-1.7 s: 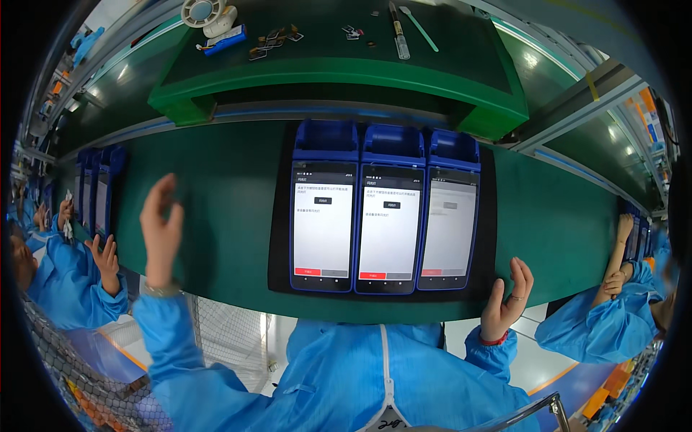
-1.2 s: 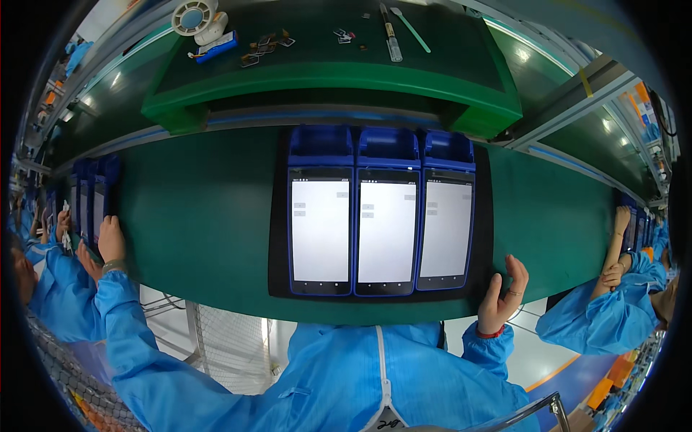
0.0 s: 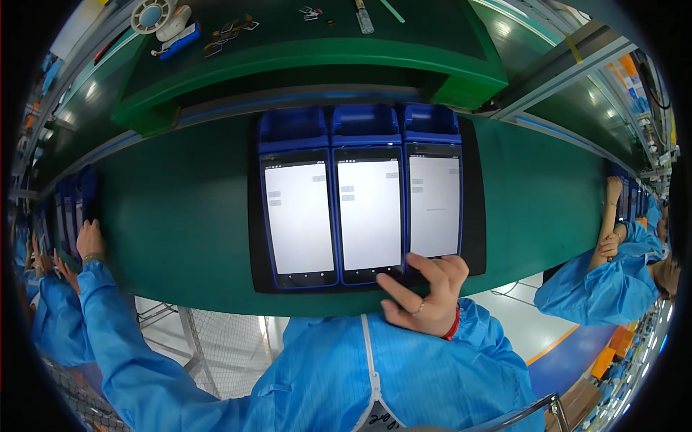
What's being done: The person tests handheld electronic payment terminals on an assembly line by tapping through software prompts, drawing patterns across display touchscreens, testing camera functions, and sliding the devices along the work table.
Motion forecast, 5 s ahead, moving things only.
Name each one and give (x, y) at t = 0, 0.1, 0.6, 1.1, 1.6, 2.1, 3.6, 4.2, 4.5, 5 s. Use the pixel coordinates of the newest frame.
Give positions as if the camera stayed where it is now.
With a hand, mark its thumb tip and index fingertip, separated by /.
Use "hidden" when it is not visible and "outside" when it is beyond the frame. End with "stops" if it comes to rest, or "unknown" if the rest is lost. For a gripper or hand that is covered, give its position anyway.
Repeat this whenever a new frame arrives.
blue payment terminal: (297, 201) (297, 201) (297, 201) (297, 201) (297, 201) (535, 195) (606, 203) stops
blue payment terminal: (368, 197) (368, 197) (368, 197) (368, 197) (368, 197) (561, 197) (611, 203) stops
blue payment terminal: (434, 190) (434, 190) (434, 190) (434, 190) (434, 190) (578, 197) (619, 204) stops
blue payment terminal: (61, 218) (61, 218) (80, 232) (98, 227) (117, 210) (257, 213) (317, 208) stops
blue payment terminal: (70, 218) (70, 218) (103, 229) (133, 226) (163, 212) (368, 212) (389, 210) stops
blue payment terminal: (84, 211) (84, 211) (147, 210) (181, 209) (225, 198) (456, 197) (449, 198) stops
black tray mat: (474, 197) (474, 197) (474, 197) (474, 197) (474, 197) (586, 206) (582, 202) stops
black tray mat: (95, 208) (101, 208) (179, 201) (212, 221) (263, 209) (417, 203) (488, 202) stops
left hand: (94, 231)/(94, 228) (101, 230)/(101, 226) (192, 227)/(194, 224) (78, 232)/(90, 226) (107, 206)/(117, 202) (223, 208)/(235, 195) (319, 280)/(269, 206) (304, 280)/(254, 211) (296, 301)/(248, 248) (536, 399)/outside
right hand: (386, 298)/(382, 279) (372, 302)/(365, 282) (314, 305)/(299, 281) (498, 252)/(507, 230) (491, 266)/(504, 243) (482, 255)/(492, 228) (440, 289)/(444, 267) (458, 278)/(463, 259) (468, 273)/(480, 250) (490, 252)/(496, 232)

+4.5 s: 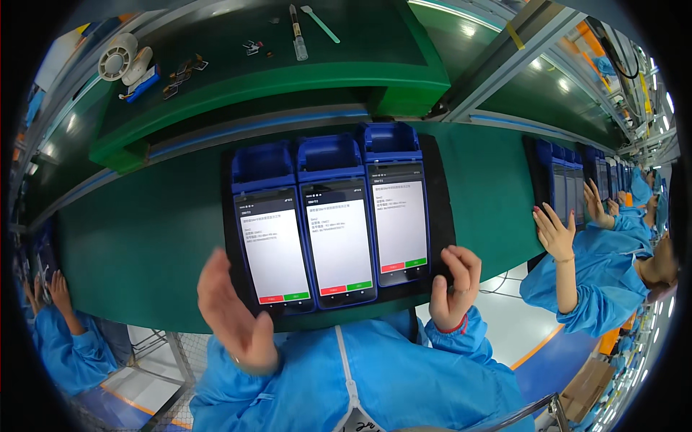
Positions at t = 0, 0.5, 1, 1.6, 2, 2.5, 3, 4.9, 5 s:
blue payment terminal: (272, 230) (272, 230) (272, 230) (272, 230) (271, 237) (268, 236) (259, 238) (246, 232) (246, 232)
blue payment terminal: (337, 222) (337, 222) (337, 222) (337, 222) (337, 222) (334, 226) (324, 228) (309, 219) (309, 219)
blue payment terminal: (398, 207) (398, 207) (398, 207) (398, 207) (398, 207) (395, 206) (388, 208) (371, 208) (371, 208)
left hand: (262, 314)/(215, 269) (498, 396)/outside (495, 400)/outside (156, 274)/(196, 234) (207, 236)/(228, 198) (210, 231)/(228, 192) (206, 240)/(223, 194) (248, 316)/(196, 243) (248, 314)/(197, 242)
right hand: (435, 275)/(443, 252) (457, 252)/(460, 232) (456, 252)/(458, 233) (470, 199)/(469, 178) (456, 210)/(459, 182) (399, 292)/(434, 213) (406, 281)/(421, 227) (327, 322)/(321, 297) (327, 321)/(320, 296)

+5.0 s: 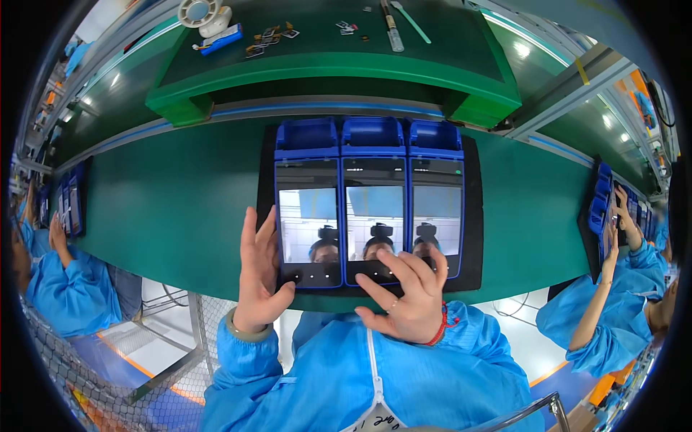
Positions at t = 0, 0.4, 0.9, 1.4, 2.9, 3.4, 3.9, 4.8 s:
left hand: (288, 289)/(250, 207) (293, 282)/(252, 210) (289, 283)/(255, 210) (312, 267)/(261, 210) (289, 280)/(253, 210) unknown
right hand: (365, 309)/(367, 282) (442, 284)/(456, 260) (448, 273)/(468, 250) (437, 282)/(445, 262) (467, 263)/(480, 245) (465, 265)/(471, 249) (417, 289)/(417, 270) (464, 271)/(469, 255)

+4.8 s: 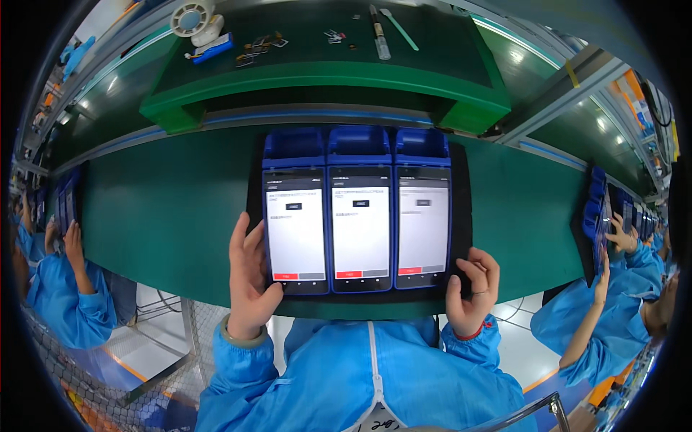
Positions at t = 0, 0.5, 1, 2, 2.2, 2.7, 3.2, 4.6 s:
blue payment terminal: (295, 213) (295, 213) (295, 213) (302, 215) (360, 217) (397, 220) stops
blue payment terminal: (361, 211) (361, 211) (361, 211) (366, 213) (423, 216) (453, 214) stops
blue payment terminal: (423, 211) (423, 211) (423, 211) (428, 214) (474, 215) (498, 211) stops
black tray mat: (463, 214) (463, 214) (463, 214) (465, 219) (501, 219) (522, 219) stops
left hand: (275, 287)/(245, 214) (271, 293)/(244, 216) (274, 296)/(246, 215) (246, 240)/(233, 192) (294, 261)/(277, 193) (332, 276)/(316, 198) (334, 269)/(319, 205) (309, 296)/(292, 231)
right hand: (454, 279)/(460, 263) (446, 281)/(453, 267) (404, 303)/(400, 285) (463, 269)/(488, 235) (474, 276)/(490, 254) (437, 285)/(438, 263) (397, 229)/(393, 198) (399, 297)/(384, 282)

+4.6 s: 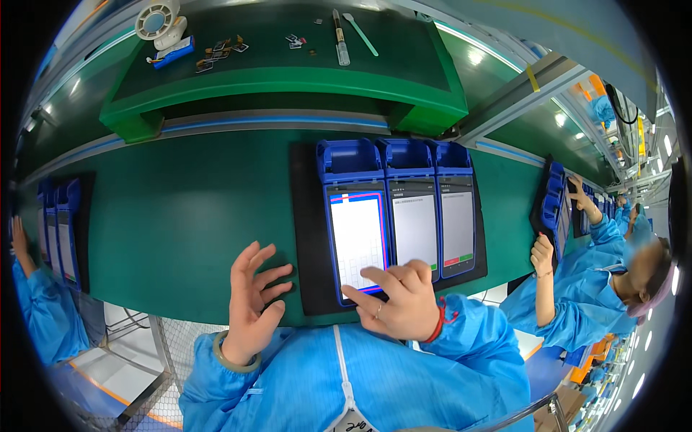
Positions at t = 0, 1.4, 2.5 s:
right hand: (366, 300)/(350, 287) (389, 211)/(372, 196) (382, 243)/(367, 224)

